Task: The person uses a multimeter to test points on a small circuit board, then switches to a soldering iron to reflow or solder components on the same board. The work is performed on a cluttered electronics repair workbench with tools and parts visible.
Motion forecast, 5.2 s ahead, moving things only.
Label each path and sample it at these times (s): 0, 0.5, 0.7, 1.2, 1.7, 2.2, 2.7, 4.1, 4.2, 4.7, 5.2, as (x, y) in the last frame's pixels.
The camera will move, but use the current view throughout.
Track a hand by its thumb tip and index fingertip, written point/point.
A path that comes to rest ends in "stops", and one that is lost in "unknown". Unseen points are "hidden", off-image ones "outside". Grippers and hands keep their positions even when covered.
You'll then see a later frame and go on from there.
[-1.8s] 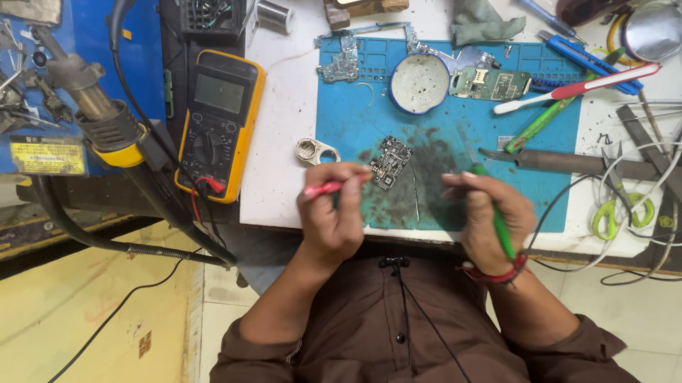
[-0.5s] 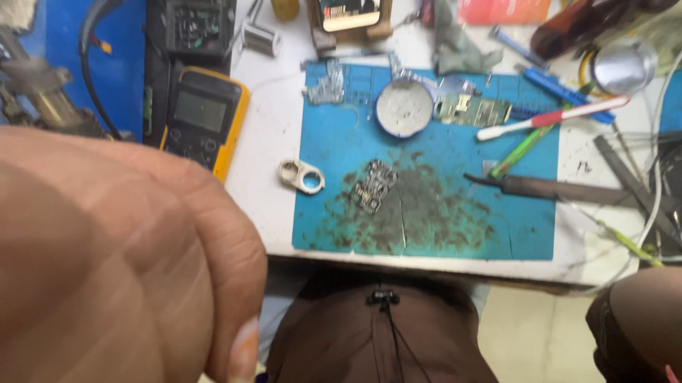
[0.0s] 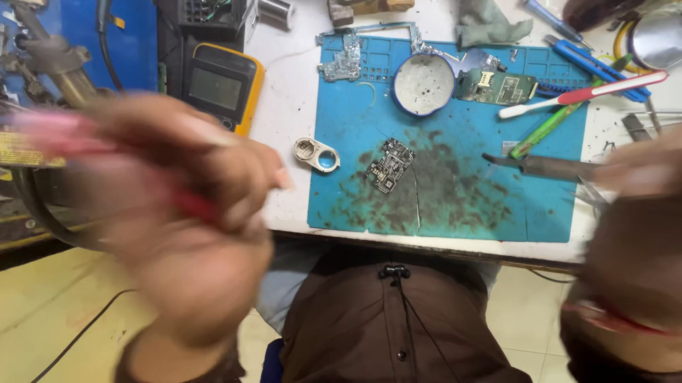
red precision screwdriver: (133, 170) (338, 235) (315, 229) (355, 182) (357, 181) (356, 183) (357, 182) (354, 181) (354, 182) (345, 180) (354, 179)
green-handled soldering iron: hidden (476, 204) (466, 206) (462, 212) (459, 208) (458, 209) (459, 208) (462, 208) (470, 208) (452, 186) (454, 208)
small black circuit board: (391, 166) (391, 166) (391, 166) (402, 175) stops
left hand: (152, 150)/(238, 142) (354, 217)/(351, 200) (346, 211)/(340, 194) (385, 175)/(379, 167) (386, 176)/(379, 167) (385, 175)/(378, 167) stops
right hand: outside/(633, 160) (467, 195)/(467, 175) (448, 196)/(453, 185) (437, 197)/(442, 191) (434, 196)/(440, 189) (433, 196)/(439, 188) (433, 196)/(437, 188) (437, 192)/(443, 179) (437, 187)/(442, 173) (437, 196)/(445, 159) (431, 195)/(438, 189)

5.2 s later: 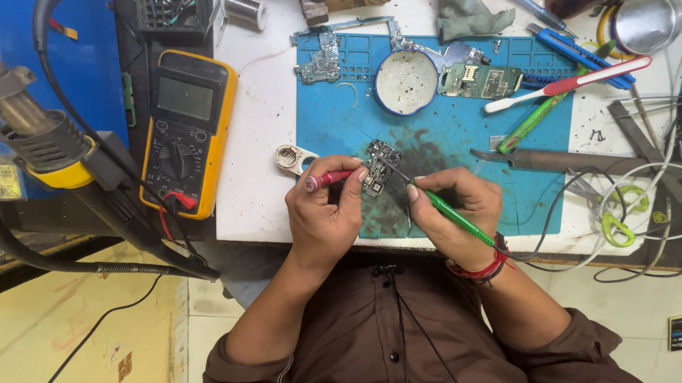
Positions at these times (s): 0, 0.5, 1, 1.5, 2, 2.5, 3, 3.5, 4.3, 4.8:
red precision screwdriver: (332, 177) (332, 177) (332, 177) (332, 177) (307, 179) (302, 181) (316, 172) (323, 175) (331, 176) (331, 176)
green-handled soldering iron: (438, 202) (437, 202) (437, 202) (438, 202) (395, 188) (409, 180) (465, 212) (449, 209) (444, 216) (443, 213)
small black circuit board: (379, 167) (378, 168) (378, 168) (379, 168) (371, 179) (373, 167) (381, 165) stops
left hand: (362, 168)/(354, 163) (361, 168)/(355, 163) (362, 168)/(354, 163) (362, 168)/(354, 163) (333, 173)/(326, 162) (331, 174)/(326, 165) (350, 170)/(342, 164) (356, 173)/(346, 167) (362, 173)/(352, 168) (362, 173)/(352, 169)
right hand: (414, 189)/(421, 183) (413, 188)/(421, 185) (412, 188)/(418, 184) (414, 188)/(419, 183) (399, 200)/(374, 162) (380, 190)/(389, 155) (440, 194)/(439, 175) (427, 192)/(433, 184) (418, 199)/(424, 196) (418, 198)/(424, 194)

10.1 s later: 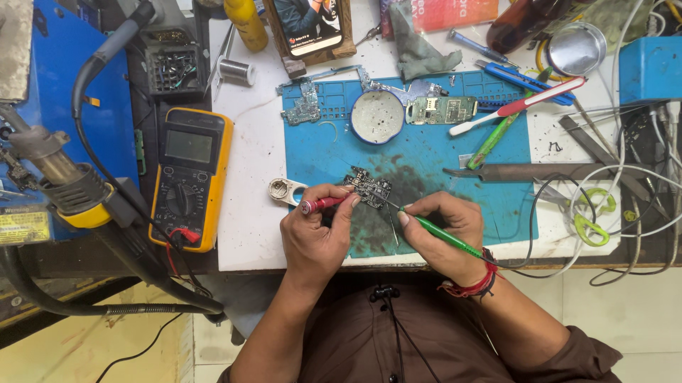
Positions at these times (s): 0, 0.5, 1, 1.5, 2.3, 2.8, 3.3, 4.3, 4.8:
green-handled soldering iron: (427, 224) (427, 225) (438, 224) (398, 211) (429, 224) stops
right hand: (405, 214)/(409, 211) (404, 215)/(409, 212) (409, 209)/(409, 200) (378, 220)/(381, 193) (405, 214)/(407, 211) stops

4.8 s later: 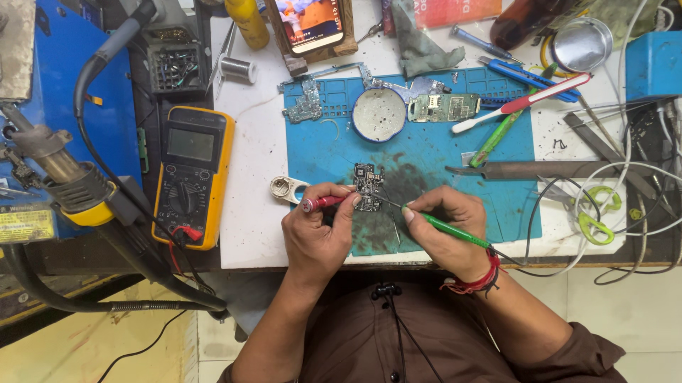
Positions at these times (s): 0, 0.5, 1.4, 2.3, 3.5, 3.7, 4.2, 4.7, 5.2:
red precision screwdriver: (327, 201) (329, 203) (304, 203) (318, 201) (325, 203) (325, 204) (326, 203) (328, 204) (332, 204)
green-handled soldering iron: (434, 221) (435, 221) (393, 203) (412, 207) (432, 226) stops
left hand: (355, 195)/(344, 191) (356, 197)/(344, 193) (334, 195)/(322, 191) (349, 195)/(336, 193) (354, 197)/(343, 192) stops
right hand: (409, 212)/(412, 210) (411, 211)/(414, 209) (386, 214)/(372, 184) (386, 212)/(401, 172) (408, 217)/(411, 212) stops

